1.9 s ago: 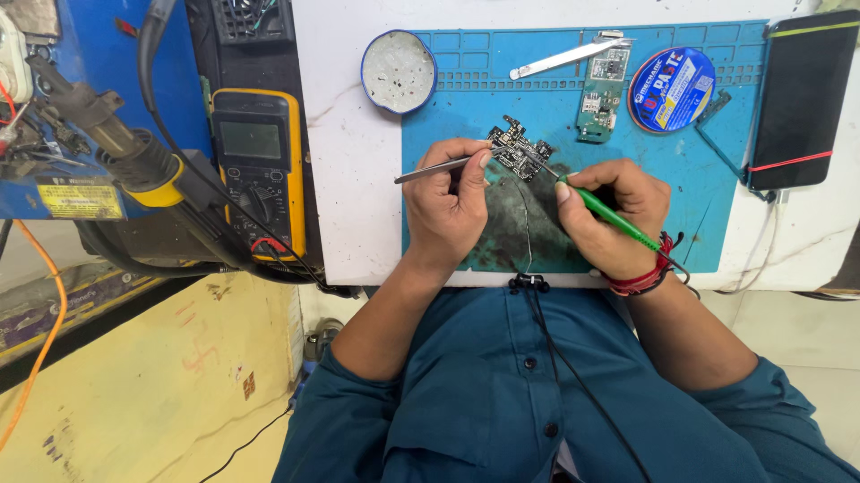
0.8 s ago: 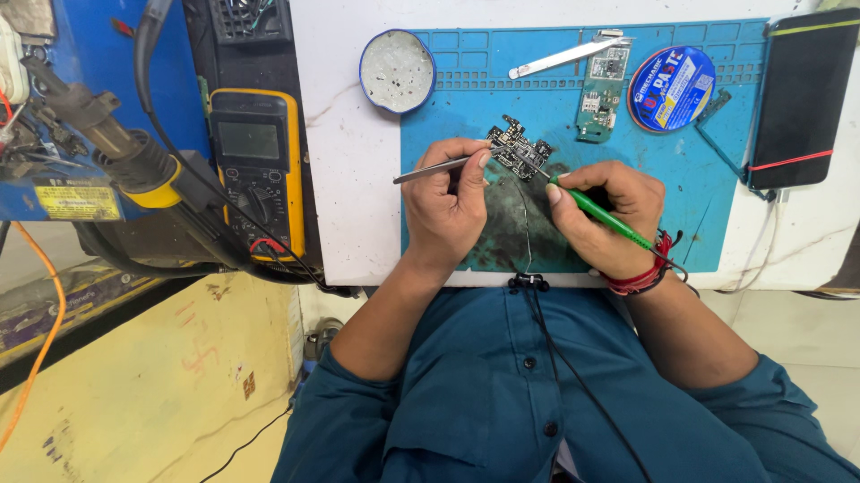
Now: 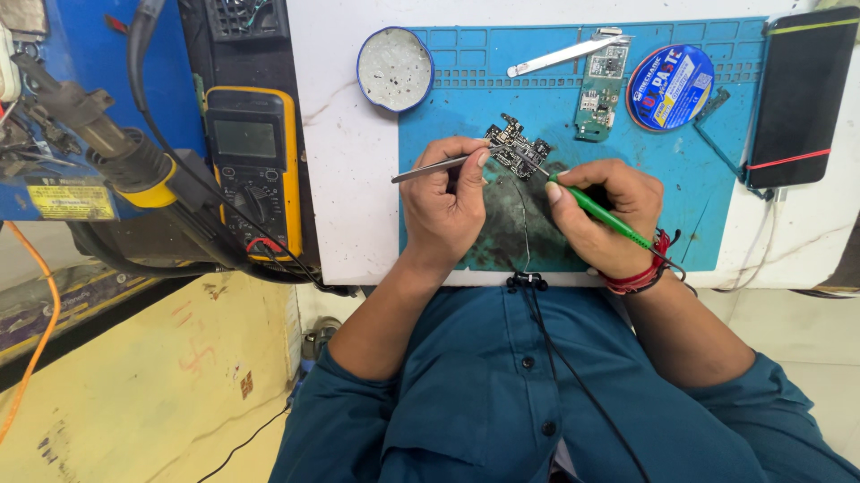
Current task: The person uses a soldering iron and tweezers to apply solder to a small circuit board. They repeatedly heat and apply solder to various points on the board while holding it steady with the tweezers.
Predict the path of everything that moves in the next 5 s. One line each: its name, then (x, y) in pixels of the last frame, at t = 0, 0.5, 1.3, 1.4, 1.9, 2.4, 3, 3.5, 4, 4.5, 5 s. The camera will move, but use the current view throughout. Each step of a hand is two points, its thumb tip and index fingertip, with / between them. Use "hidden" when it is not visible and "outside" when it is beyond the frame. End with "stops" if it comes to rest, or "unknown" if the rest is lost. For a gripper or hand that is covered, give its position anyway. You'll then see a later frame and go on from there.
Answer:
green soldering iron: (594, 208) (596, 206) (593, 208) (593, 209) (598, 210) (594, 211) (602, 203) (566, 197) (595, 203) (594, 215) (593, 215)
right hand: (557, 187)/(565, 181) (560, 181)/(569, 177) (556, 185)/(566, 181) (555, 186)/(565, 182) (564, 190)/(574, 188) (557, 189)/(568, 188) (567, 173)/(566, 161) (532, 184)/(538, 149) (565, 178)/(579, 175) (555, 188)/(570, 190) (556, 190)/(570, 192)

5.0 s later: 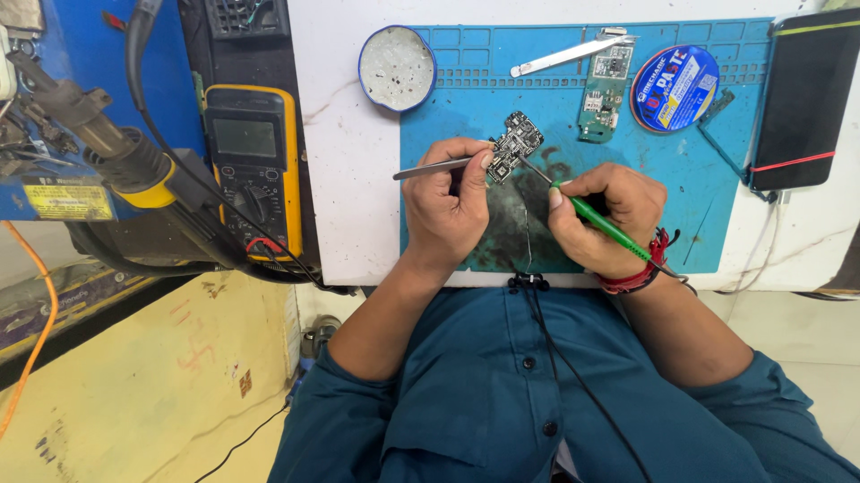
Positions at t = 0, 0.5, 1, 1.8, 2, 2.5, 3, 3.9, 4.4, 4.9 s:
right hand: (557, 190)/(572, 192) (555, 192)/(568, 194) (556, 190)/(571, 192) (554, 193)/(568, 195) (555, 193)/(568, 196) (558, 188)/(571, 190) (565, 174)/(565, 152) (566, 184)/(577, 178) (560, 183)/(568, 176) (558, 182)/(567, 176)

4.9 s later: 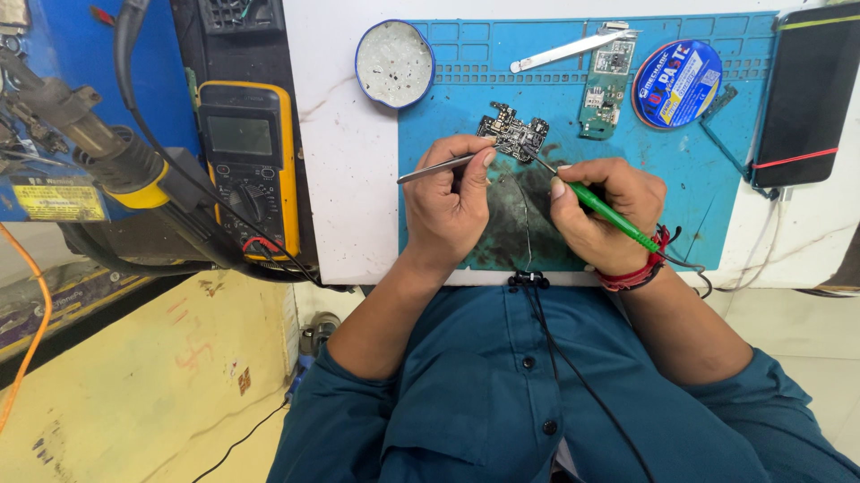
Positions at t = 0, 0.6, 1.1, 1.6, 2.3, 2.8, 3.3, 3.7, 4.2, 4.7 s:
right hand: (558, 180)/(567, 174) (558, 181)/(567, 175) (557, 181)/(567, 175) (561, 181)/(570, 175) (570, 170)/(585, 164) (551, 179)/(570, 168) stops

